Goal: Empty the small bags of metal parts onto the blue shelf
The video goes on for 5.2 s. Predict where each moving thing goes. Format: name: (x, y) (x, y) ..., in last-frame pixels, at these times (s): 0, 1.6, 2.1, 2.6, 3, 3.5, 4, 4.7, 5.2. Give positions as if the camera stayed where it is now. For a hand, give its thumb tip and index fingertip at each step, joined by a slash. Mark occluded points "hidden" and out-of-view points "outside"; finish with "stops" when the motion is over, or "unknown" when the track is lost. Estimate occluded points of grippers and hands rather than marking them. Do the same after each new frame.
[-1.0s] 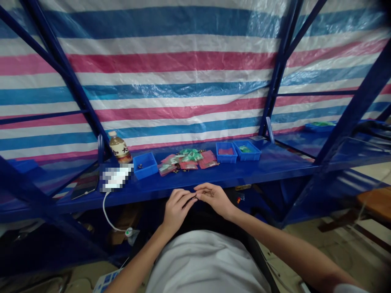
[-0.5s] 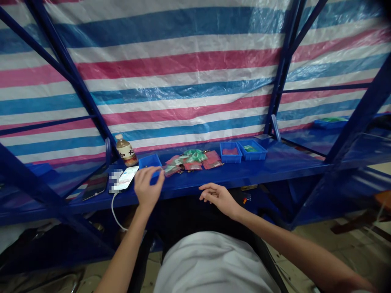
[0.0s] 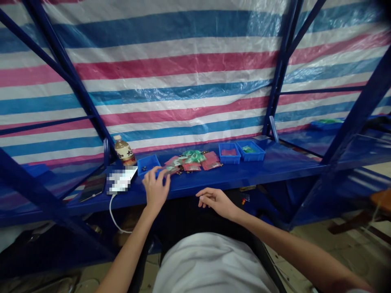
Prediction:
small green and clear plastic bag: (173, 169) (173, 169) (173, 169) (173, 169) (173, 169) (173, 169) (180, 175) (197, 178) (198, 175)
left hand: (168, 176)/(168, 171) (181, 172)/(180, 174) (180, 172)/(180, 173) (172, 168)/(172, 167) (148, 164)/(147, 160) (173, 171)/(170, 167) (181, 175)/(179, 175) (190, 182)/(197, 181) (199, 180)/(195, 177)

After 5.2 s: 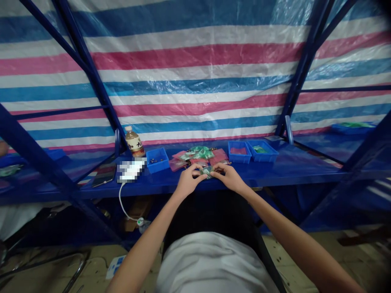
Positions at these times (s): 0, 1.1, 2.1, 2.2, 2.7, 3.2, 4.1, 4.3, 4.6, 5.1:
small green and clear plastic bag: (206, 171) (260, 150) (261, 149) (261, 149) (261, 149) (261, 149) (261, 149) (261, 149) hidden hidden
small green and clear plastic bag: hidden hidden hidden hidden hidden (201, 157) (200, 159) (213, 154) (258, 150) (258, 150)
left hand: (206, 176)/(202, 172) (204, 170)/(204, 172) (203, 160)/(201, 151) (203, 161)/(201, 152) (197, 156)/(198, 154) (199, 155)/(199, 158) (200, 161)/(197, 157) (199, 159)/(196, 154) (196, 157)/(196, 157) (194, 158)/(196, 159)
right hand: (211, 173)/(211, 173) (254, 153)/(258, 151) (214, 167)/(215, 163) (215, 166)/(215, 163) (208, 160)/(210, 163) (201, 158)/(201, 161) (203, 160)/(202, 158) (218, 155)/(218, 150) (263, 150)/(261, 147) (244, 150)/(240, 148)

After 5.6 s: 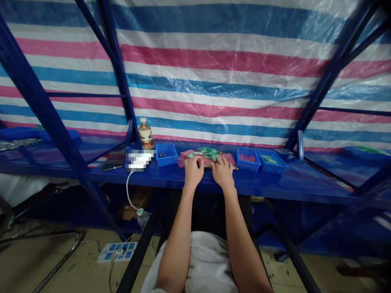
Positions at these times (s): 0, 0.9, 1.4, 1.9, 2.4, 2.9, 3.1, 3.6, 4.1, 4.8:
small green and clear plastic bag: hidden (207, 161) (209, 163) (210, 164) (210, 163) (210, 164) (210, 163) (268, 157) stops
left hand: (202, 161)/(203, 159) (204, 157)/(203, 154) (208, 158)/(208, 160) (203, 164)/(207, 163) (202, 165)/(205, 167) (209, 162)/(207, 159) (208, 160)/(207, 157) (204, 157)/(205, 155) (201, 157)/(203, 157) (201, 158)/(202, 156)
right hand: (212, 164)/(211, 164) (220, 154)/(212, 158) (210, 161)/(210, 161) (213, 164)/(213, 163) (214, 165)/(215, 166) (212, 162)/(213, 159) (214, 160)/(212, 161) (262, 153)/(268, 149) (242, 155)/(238, 154) (212, 157)/(208, 157)

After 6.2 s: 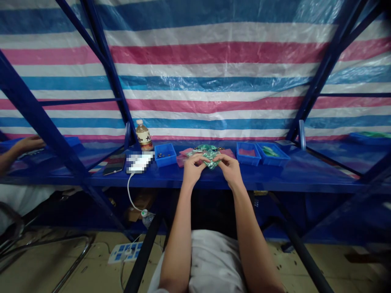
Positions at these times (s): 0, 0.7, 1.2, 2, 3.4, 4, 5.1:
small green and clear plastic bag: (211, 160) (276, 146) (276, 149) (273, 149) stops
small green and clear plastic bag: hidden hidden hidden (199, 150) (195, 155) (208, 157) (208, 159)
left hand: (208, 162)/(209, 162) (200, 160)/(204, 159) (199, 159)/(203, 158) (192, 157)/(195, 155) (185, 157)/(187, 154) (206, 160)/(204, 156) (207, 162)/(204, 156)
right hand: (217, 161)/(214, 161) (273, 148)/(272, 143) (277, 153)/(275, 153) (270, 150)/(276, 147) (201, 159)/(197, 156) (209, 159)/(212, 150) (211, 161)/(211, 160)

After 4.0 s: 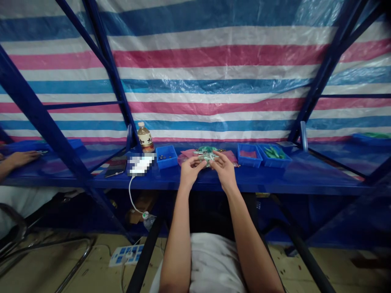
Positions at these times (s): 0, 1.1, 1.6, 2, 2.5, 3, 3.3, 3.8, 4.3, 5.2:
small green and clear plastic bag: (208, 159) (209, 161) (211, 162) (210, 164) (210, 163) (211, 164) (210, 164) (209, 165) (210, 163) (212, 166)
left hand: (207, 162)/(205, 158) (208, 164)/(205, 158) (208, 162)/(208, 163) (209, 162)/(208, 165) (208, 160)/(208, 164) (209, 163)/(207, 166) (208, 163)/(209, 165) (207, 161)/(207, 165) (209, 163)/(208, 166) (211, 165)/(211, 168)
right hand: (210, 161)/(213, 152) (211, 163)/(211, 162) (214, 161)/(212, 160) (210, 164)/(209, 165) (213, 162)/(211, 165) (217, 159)/(213, 166) (214, 162)/(211, 163) (210, 165)/(210, 168) (211, 165)/(211, 167) (213, 163)/(214, 168)

